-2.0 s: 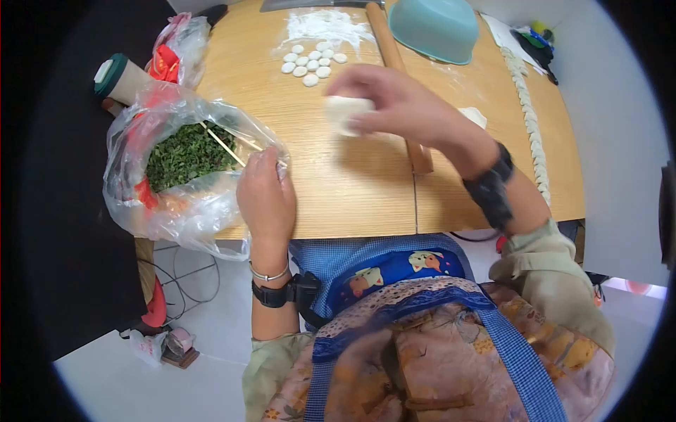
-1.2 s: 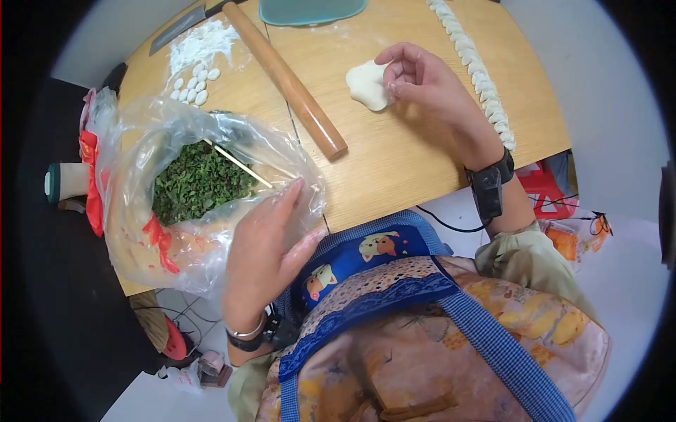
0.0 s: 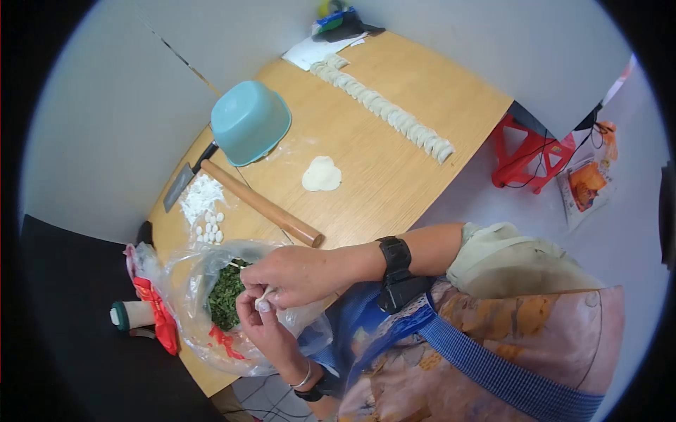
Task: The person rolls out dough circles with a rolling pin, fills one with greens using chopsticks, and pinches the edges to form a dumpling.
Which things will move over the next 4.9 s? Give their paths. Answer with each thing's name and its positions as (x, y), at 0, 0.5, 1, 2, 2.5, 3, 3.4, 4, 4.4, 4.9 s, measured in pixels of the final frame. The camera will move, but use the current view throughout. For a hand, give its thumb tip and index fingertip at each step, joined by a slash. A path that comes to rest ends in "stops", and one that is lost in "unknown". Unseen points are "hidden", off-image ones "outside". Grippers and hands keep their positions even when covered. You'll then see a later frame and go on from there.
pair of wooden chopsticks: (239, 264) (239, 264) (239, 264) (246, 275) (233, 256) (246, 247) (257, 247) (258, 244) (261, 236) (262, 239)
round dumpling wrapper: (265, 296) (263, 325) (228, 312) (235, 317) (238, 319) (224, 318) (229, 313) (231, 313) stops
left hand: (263, 298)/(256, 287) (261, 324)/(257, 320) (218, 314)/(222, 308) (306, 324)/(304, 320) (232, 323)/(230, 311) (222, 326)/(214, 309) (228, 321)/(222, 304) (231, 321)/(224, 305) (234, 319)/(226, 303) (236, 319)/(228, 302)
right hand: (273, 297)/(263, 290) (260, 320)/(253, 316) (255, 268)/(250, 267) (245, 278)/(239, 277) (223, 264)/(223, 270) (232, 245)/(233, 254) (242, 248)/(245, 255) (243, 246)/(247, 253) stops

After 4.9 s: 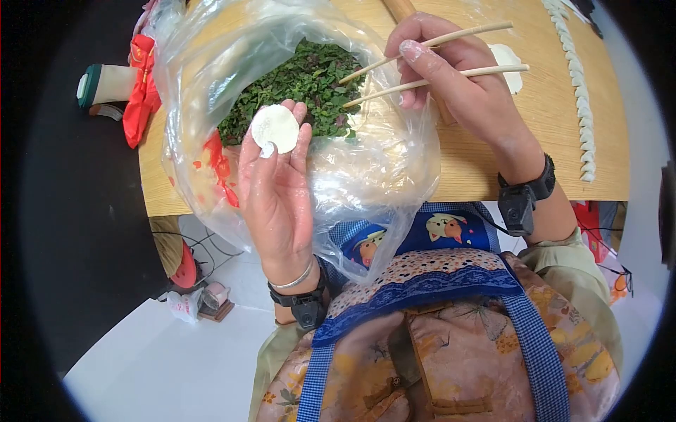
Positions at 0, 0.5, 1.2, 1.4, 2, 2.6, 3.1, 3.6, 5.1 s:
pair of wooden chopsticks: (431, 63) (426, 65) (428, 61) (428, 66) (414, 99) (434, 65) (438, 56) (417, 98) (423, 85)
round dumpling wrapper: (275, 129) (276, 128) (278, 128) (291, 125) (294, 133) (288, 129) (299, 129) (307, 128) (308, 122)
right hand: (402, 47)/(391, 60) (404, 47)/(386, 56) (411, 44)/(389, 53) (427, 46)/(396, 50) (391, 92)/(371, 99) (407, 43)/(397, 64) (429, 29)/(410, 39) (395, 87)/(372, 100) (401, 74)/(383, 83)

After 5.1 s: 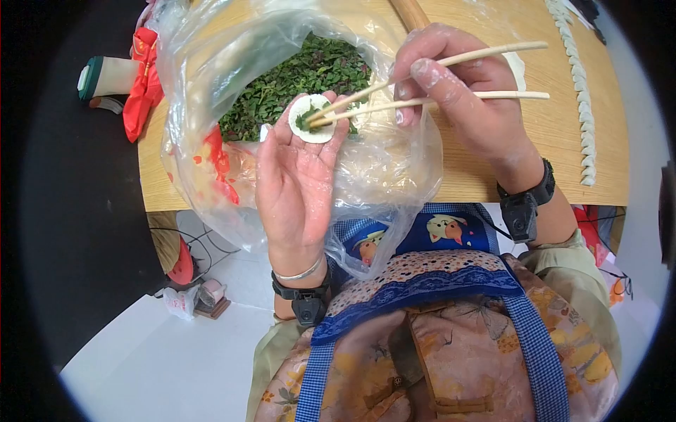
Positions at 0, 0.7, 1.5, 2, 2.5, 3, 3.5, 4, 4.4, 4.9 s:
pair of wooden chopsticks: (431, 84) (436, 71) (380, 108) (341, 85) stops
round dumpling wrapper: (313, 118) (307, 119) (297, 120) (323, 115) (334, 119) (342, 132) (331, 125) (330, 130) stops
left hand: (261, 124)/(306, 91) (262, 127)/(299, 96) (256, 130)/(292, 97) (272, 127)/(313, 88) (312, 123)/(329, 91) (326, 126)/(345, 102) (330, 133)/(325, 98) (326, 129)/(327, 102) (325, 134)/(329, 109) (326, 133)/(327, 109)
right hand: (409, 72)/(390, 81) (429, 49)/(406, 59) (380, 111)/(373, 103) (359, 140)/(354, 127) (361, 144)/(361, 131) (362, 133)/(366, 114) (363, 137)/(366, 109) (368, 139)/(367, 111) (361, 149)/(364, 122) (358, 142)/(362, 120)

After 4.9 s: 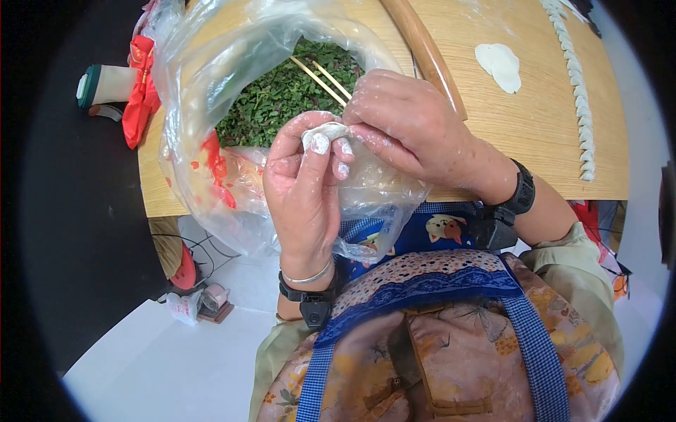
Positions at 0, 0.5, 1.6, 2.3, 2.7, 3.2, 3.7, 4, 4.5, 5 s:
round dumpling wrapper: (326, 134) (327, 138) (334, 145) (341, 144) (336, 139) (343, 136) (339, 140) (352, 144) (349, 145) (355, 147)
left hand: (320, 136)/(321, 112) (324, 139)/(326, 117) (329, 145)/(323, 126) (341, 152)/(331, 124) (345, 153)/(336, 123) (349, 157)/(343, 129) (352, 159)/(346, 128) (359, 163)/(354, 133) stops
right hand: (352, 144)/(355, 122) (353, 152)/(351, 129) (355, 162)/(368, 136) (357, 159)/(367, 134) (362, 158)/(360, 142) (359, 154)/(371, 133) (354, 159)/(365, 139) (356, 163)/(375, 138) (358, 158)/(367, 143) (354, 159)/(375, 141)

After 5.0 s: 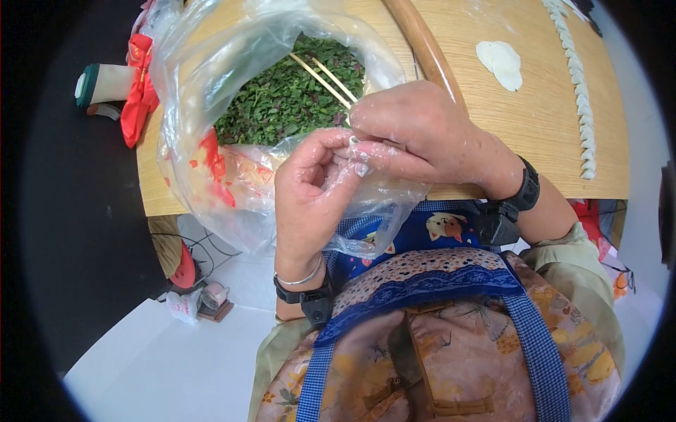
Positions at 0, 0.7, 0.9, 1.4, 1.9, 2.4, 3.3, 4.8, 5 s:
round dumpling wrapper: (355, 145) (362, 151) (371, 167) (371, 168) (371, 168) (370, 167) (358, 150) (335, 134) (331, 132)
left hand: (361, 166)/(354, 133) (364, 168)/(360, 141) (370, 171)/(366, 144) (368, 167)/(365, 143) (365, 164)/(364, 142) (361, 161)/(360, 137) (349, 148)/(352, 129) (327, 136)/(329, 123) (325, 138)/(324, 121)
right hand: (355, 157)/(376, 139) (354, 161)/(385, 141) (356, 152)/(379, 140) (357, 151)/(374, 140) (359, 147)/(375, 139) (358, 143)/(372, 134) (357, 138)/(370, 131) (359, 136)/(367, 129) (356, 137)/(364, 129)

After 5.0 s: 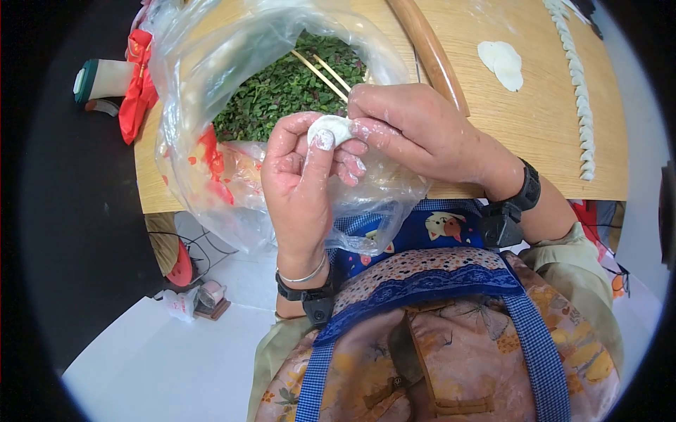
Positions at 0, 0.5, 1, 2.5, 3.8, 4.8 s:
round dumpling wrapper: (332, 129) (332, 126) (336, 129) (592, 38) (568, 20) (570, 20)
left hand: (326, 135)/(325, 118) (335, 142)/(317, 112) (336, 147)/(319, 117) (360, 163)/(358, 155) (367, 156)/(358, 150) (368, 156)/(361, 150)
right hand: (357, 134)/(366, 127) (358, 133)/(366, 126) (356, 136)/(346, 115) (587, 33)/(590, 33) (571, 23)/(573, 21) (582, 29)/(584, 28)

